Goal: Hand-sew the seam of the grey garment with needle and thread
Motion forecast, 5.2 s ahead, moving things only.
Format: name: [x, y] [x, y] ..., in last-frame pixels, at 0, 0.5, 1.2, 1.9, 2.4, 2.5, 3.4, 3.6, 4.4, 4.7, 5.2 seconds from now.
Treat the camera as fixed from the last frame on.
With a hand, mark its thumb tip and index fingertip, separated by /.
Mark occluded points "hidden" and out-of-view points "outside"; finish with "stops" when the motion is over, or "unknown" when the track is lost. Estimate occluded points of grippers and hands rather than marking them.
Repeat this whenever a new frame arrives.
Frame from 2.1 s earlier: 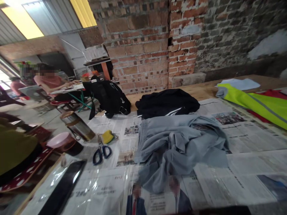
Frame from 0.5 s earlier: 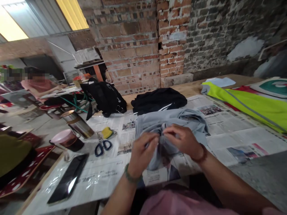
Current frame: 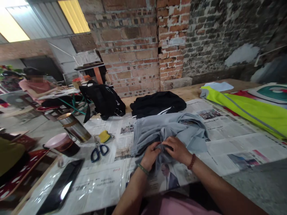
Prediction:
sewing needle with thread: hidden hidden [163, 145] [165, 109] [174, 86] [176, 83] [177, 122] [170, 149] [165, 155] [164, 155] [167, 148]
left hand: [164, 149]/[164, 145] [163, 151]/[164, 150] [165, 151]/[165, 151] [164, 151]/[164, 151] [165, 151]/[164, 151] [165, 151]/[164, 151] [164, 155]/[165, 152] [164, 154]/[165, 154] [162, 156]/[163, 153] [163, 157]/[166, 155] [162, 156]/[165, 155]
right hand: [167, 147]/[162, 145] [164, 150]/[161, 150] [166, 144]/[165, 145] [169, 109]/[166, 108] [174, 88]/[172, 88] [175, 84]/[173, 84] [178, 124]/[176, 125] [173, 149]/[170, 151] [167, 157]/[166, 163] [167, 156]/[168, 163] [171, 146]/[168, 149]

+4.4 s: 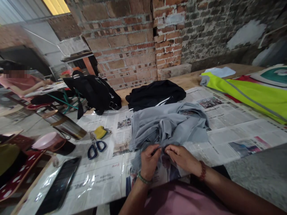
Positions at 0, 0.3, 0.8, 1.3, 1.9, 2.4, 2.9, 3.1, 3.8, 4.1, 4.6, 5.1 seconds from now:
grey garment: [166, 129] [167, 130] [167, 129] [166, 128] [166, 129] [166, 128] [167, 128] [166, 129] [168, 131] [167, 131] [167, 131] [167, 123]
sewing needle with thread: [164, 149] [163, 149] [166, 142] [162, 147] [162, 147] [166, 143] [164, 144] [165, 142] [176, 91] [187, 70] [196, 57] [159, 138]
left hand: [161, 150]/[162, 147] [161, 151]/[165, 150] [161, 151]/[164, 149] [161, 151]/[165, 149] [161, 151]/[165, 150] [161, 150]/[164, 150] [164, 150]/[167, 149] [165, 151]/[167, 153] [160, 150]/[161, 155] [161, 151]/[161, 156] [162, 151]/[162, 156] [163, 153]/[163, 154]
right hand: [167, 151]/[166, 157] [166, 150]/[167, 157] [170, 140]/[167, 143] [164, 146]/[163, 148] [163, 145]/[163, 148] [165, 140]/[166, 143] [163, 143]/[165, 144] [165, 138]/[167, 141] [175, 92]/[177, 93] [189, 72]/[188, 72] [197, 58]/[196, 57] [160, 136]/[158, 140]

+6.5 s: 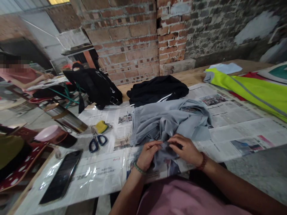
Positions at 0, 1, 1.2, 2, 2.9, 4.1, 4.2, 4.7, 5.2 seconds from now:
grey garment: [170, 127] [170, 127] [170, 127] [170, 127] [170, 128] [170, 128] [169, 119] [167, 124] [168, 124]
sewing needle with thread: [167, 142] [175, 138] [178, 133] [247, 65] [250, 45] hidden hidden [160, 142] [161, 143]
right hand: [171, 145]/[168, 143] [176, 140]/[175, 142] [181, 135]/[177, 139] [234, 77]/[239, 74] [248, 52]/[252, 46] [181, 116]/[178, 116] [169, 129]/[166, 131] [164, 140]/[162, 144] [163, 140]/[160, 144]

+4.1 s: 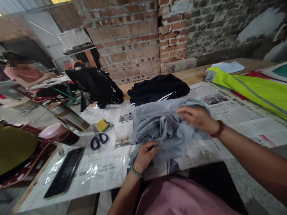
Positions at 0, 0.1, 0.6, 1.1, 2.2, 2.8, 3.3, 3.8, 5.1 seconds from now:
grey garment: [170, 127] [168, 118] [166, 123] [168, 123] [168, 126] [169, 119] [167, 128] [168, 128] [167, 125]
sewing needle with thread: hidden hidden [160, 140] [161, 142] [155, 142] [155, 137] [161, 100] [181, 73] [159, 148]
right hand: [181, 115]/[177, 115] [169, 128]/[166, 130] [164, 139]/[162, 142] [163, 139]/[159, 143] [156, 144]/[156, 145] [155, 129]/[155, 132] [160, 105]/[161, 106] [180, 73]/[181, 75] [161, 152]/[161, 154]

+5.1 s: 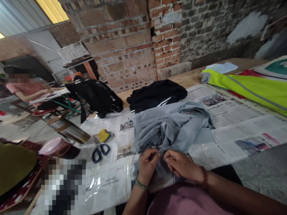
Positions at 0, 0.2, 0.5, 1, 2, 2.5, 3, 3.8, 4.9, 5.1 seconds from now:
grey garment: [170, 130] [170, 130] [170, 131] [169, 126] [170, 123] [171, 133] [171, 133] [171, 128] [171, 131] [171, 131]
sewing needle with thread: [164, 156] [163, 155] [164, 153] [163, 141] [165, 132] [170, 91] [178, 78] [162, 138] [164, 149] [164, 149]
left hand: [159, 155]/[160, 154] [159, 155]/[161, 155] [162, 157]/[166, 158] [160, 155]/[163, 155] [162, 154]/[163, 155] [161, 154]/[162, 154] [162, 154]/[163, 155] stops
right hand: [166, 160]/[166, 162] [165, 158]/[166, 161] [166, 155]/[165, 159] [167, 140]/[162, 139] [165, 129]/[167, 131] [168, 95]/[169, 94] [175, 80]/[176, 81] [164, 138]/[162, 140] [170, 149]/[164, 152] [169, 149]/[164, 152]

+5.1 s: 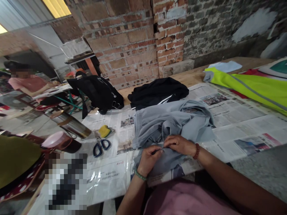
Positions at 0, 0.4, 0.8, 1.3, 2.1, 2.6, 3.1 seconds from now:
right hand: [168, 145]/[163, 149] [165, 143]/[161, 139] [162, 146]/[157, 140] [164, 154]/[162, 150] [164, 145]/[163, 148] [162, 142]/[161, 138] [162, 146]/[162, 145]

